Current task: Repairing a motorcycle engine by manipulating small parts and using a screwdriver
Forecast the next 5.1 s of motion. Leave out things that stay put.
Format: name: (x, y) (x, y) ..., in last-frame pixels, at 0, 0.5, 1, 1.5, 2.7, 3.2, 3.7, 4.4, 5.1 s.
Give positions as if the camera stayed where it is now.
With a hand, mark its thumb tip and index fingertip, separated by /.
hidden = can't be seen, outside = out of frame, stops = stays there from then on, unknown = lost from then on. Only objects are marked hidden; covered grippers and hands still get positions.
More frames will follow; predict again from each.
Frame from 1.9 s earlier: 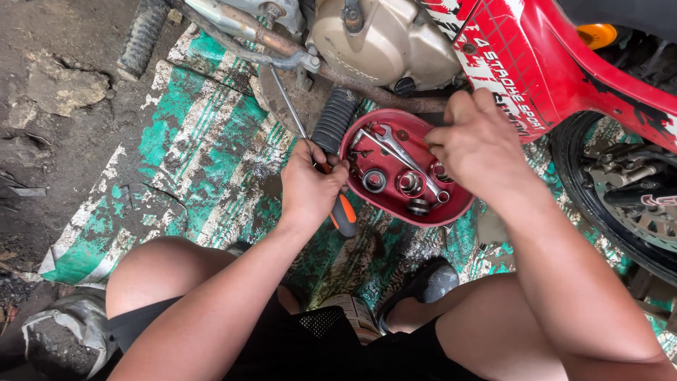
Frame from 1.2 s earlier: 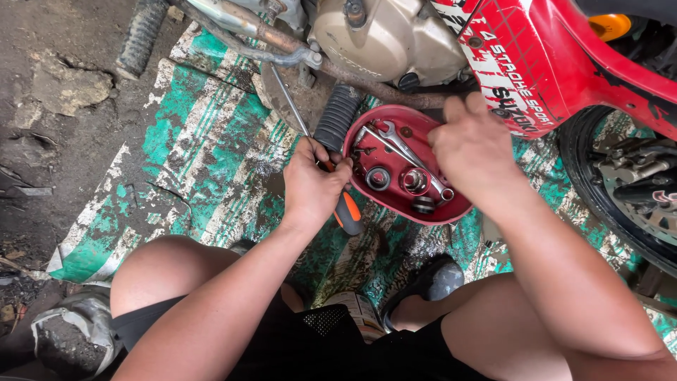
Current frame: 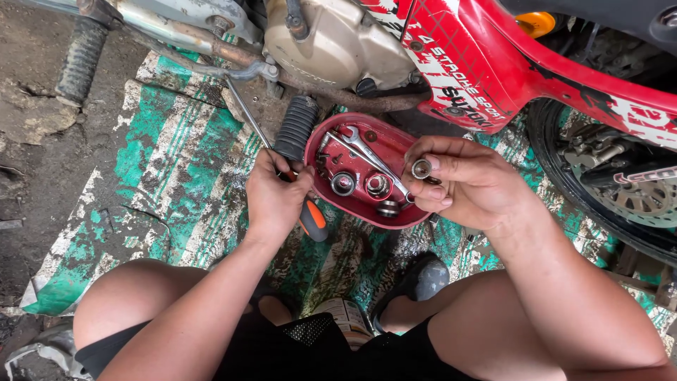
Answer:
silver and black metal ring fitting: (343, 183) (342, 185) (337, 186) (333, 185) (330, 184) (330, 183) (330, 187) (330, 191) (334, 184)
small metal bolts: (421, 168) hidden hidden hidden hidden (358, 142) hidden hidden (365, 150)
right hand: (428, 161)/(409, 156) (403, 161)/(399, 158) (370, 141)/(368, 135) (343, 145)/(349, 145) (369, 142)/(359, 131) (371, 140)/(354, 129) (324, 181)/(322, 179) (321, 168)/(314, 165) (369, 142)/(368, 142)

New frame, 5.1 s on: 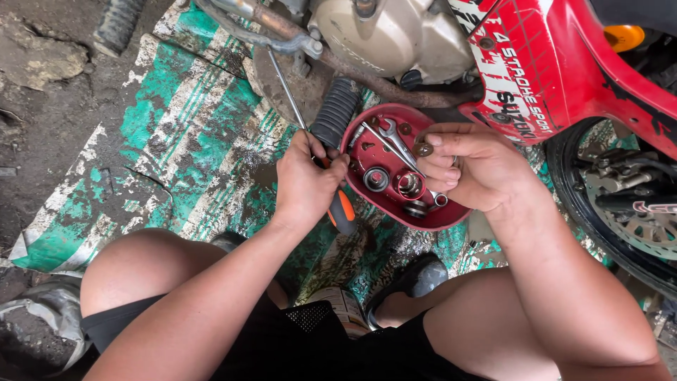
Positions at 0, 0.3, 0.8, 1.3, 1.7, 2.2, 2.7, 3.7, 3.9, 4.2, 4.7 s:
small metal bolts: (423, 149) (421, 162) (437, 188) hidden hidden hidden hidden (438, 158) (452, 158) (460, 173) (475, 182)
right hand: (429, 140)/(429, 141) (432, 162)/(423, 153) (451, 191)/(443, 180) (438, 167)/(433, 160) (419, 157)/(412, 148) (405, 180)/(395, 167) (362, 171)/(355, 169) (444, 153)/(441, 160) (456, 155)/(446, 164) (468, 167)/(452, 163) (483, 175)/(462, 173)

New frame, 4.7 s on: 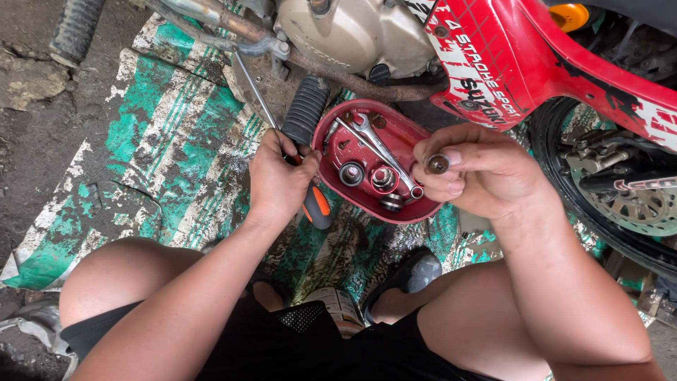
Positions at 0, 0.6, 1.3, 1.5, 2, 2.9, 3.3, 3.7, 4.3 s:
small metal bolts: (437, 164) (457, 165) (476, 167) (486, 176) (481, 190) (496, 208) (501, 208) (502, 210) hidden
right hand: (445, 157)/(424, 156) (440, 162)/(431, 158) (515, 123)/(464, 147) (520, 143)/(478, 157) (529, 154)/(480, 168) (499, 225)/(496, 193) (522, 206)/(498, 192) (570, 171)/(489, 193) (440, 190)/(440, 208)

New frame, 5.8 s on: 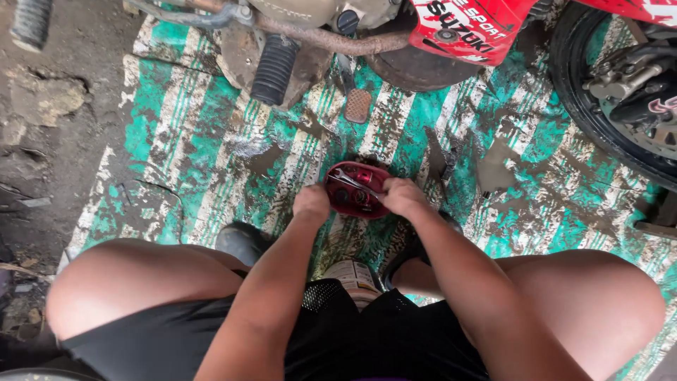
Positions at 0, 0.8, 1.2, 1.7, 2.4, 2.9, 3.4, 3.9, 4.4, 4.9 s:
red plastic tray: (358, 189) (369, 182) (366, 180) (382, 195) stops
screwdriver with orange and grey handle: hidden (336, 175) (339, 176) (335, 182) (360, 209) stops
red metal cylindrical part: hidden hidden hidden hidden (402, 188) (459, 164) (642, 119) (583, 117) (578, 72) (590, 54)
silver and black metal ring fitting: (342, 196) hidden hidden hidden hidden hidden (534, 129) (590, 187) (584, 138) (585, 125)
left hand: (320, 200)/(319, 200) (340, 188)/(337, 179) (354, 197)/(344, 189) (356, 194)/(351, 181) (377, 196)/(375, 204) (398, 208)/(396, 201) (511, 158)/(569, 95) (569, 212)/(612, 157) (572, 171)/(597, 108) (560, 110)/(593, 75)
right hand: (379, 194)/(383, 189) (366, 189)/(381, 190) (390, 181)/(392, 182) (374, 200)/(380, 190) (403, 199)/(400, 178) (478, 183)/(451, 151) (668, 137)/(631, 109) (568, 140)/(559, 119) (647, 108)/(562, 106) (572, 156)/(573, 105)

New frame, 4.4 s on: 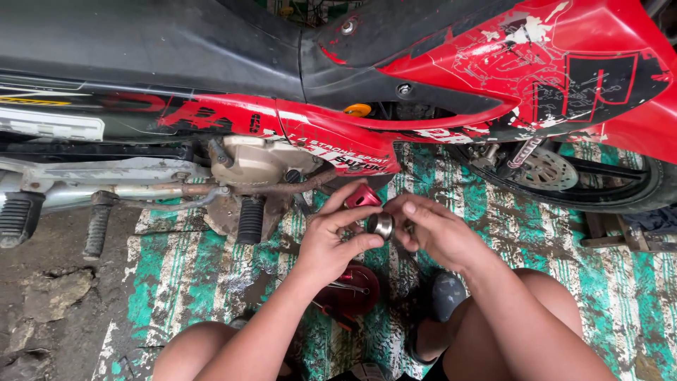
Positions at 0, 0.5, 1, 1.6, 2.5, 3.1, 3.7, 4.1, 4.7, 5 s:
red metal cylindrical part: (363, 198) (362, 191) (378, 217) (330, 216) (347, 224) (338, 225) (338, 242) (340, 256) (351, 265) (357, 270)
silver and black metal ring fitting: (383, 225) (393, 215) (405, 216) (395, 204) (365, 198) (351, 205) (349, 220) (357, 233) (375, 239) (378, 244)
small metal bolts: hidden hidden hidden (417, 208) (388, 199) (384, 207) (390, 216) (396, 218) (389, 235) hidden
left hand: (385, 244)/(382, 209) (363, 217)/(369, 198) (374, 237)/(375, 202) (334, 190)/(344, 205) (352, 186)/(357, 204) (340, 195)/(347, 201) (337, 212)/(348, 213) (341, 231)/(353, 222) (358, 242)/(370, 228) (364, 250)/(376, 235)
right hand: (408, 200)/(385, 206) (394, 233)/(384, 206) (392, 238)/(396, 202) (392, 224)/(389, 198) (367, 214)/(366, 189) (391, 209)/(376, 201) (394, 209)/(381, 204) (396, 224)/(384, 215) (400, 232)/(390, 226) (383, 245)/(382, 236)

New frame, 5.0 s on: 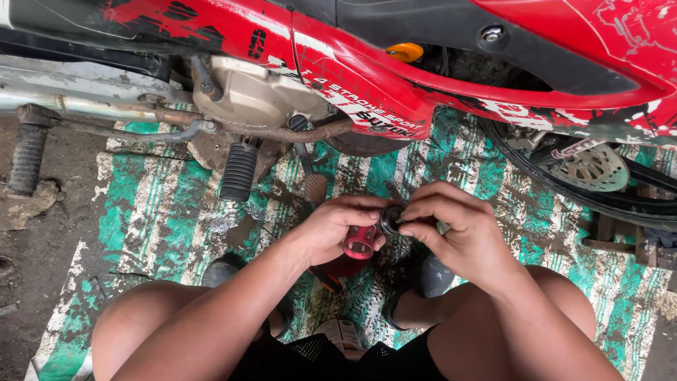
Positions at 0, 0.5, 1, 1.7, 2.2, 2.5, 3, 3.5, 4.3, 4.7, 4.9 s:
red metal cylindrical part: (360, 240) (363, 241) (365, 241) (367, 240) (360, 240) (358, 237) (358, 235) (348, 234) (343, 232) (285, 218) (281, 218)
silver and black metal ring fitting: (392, 219) (398, 226) (401, 222) (396, 220) (392, 223) (381, 224) (384, 218) (385, 215) (369, 207) (315, 194) (307, 200)
left hand: (372, 219)/(389, 204) (378, 222)/(400, 207) (381, 222)/(398, 205) (381, 211)/(387, 209) (380, 216)/(387, 209) (377, 214)/(381, 204) (375, 211)/(381, 203) (366, 200)/(373, 204) (349, 197)/(360, 195) (292, 175)/(301, 187) (289, 180)/(301, 195)
right hand: (400, 227)/(402, 216) (420, 229)/(422, 215) (415, 229)/(417, 213) (413, 226)/(405, 210) (404, 224)/(401, 212) (391, 250)/(385, 206) (386, 233)/(383, 199) (383, 230)/(382, 198) (372, 239)/(380, 199) (313, 289)/(327, 274) (312, 288)/(327, 267)

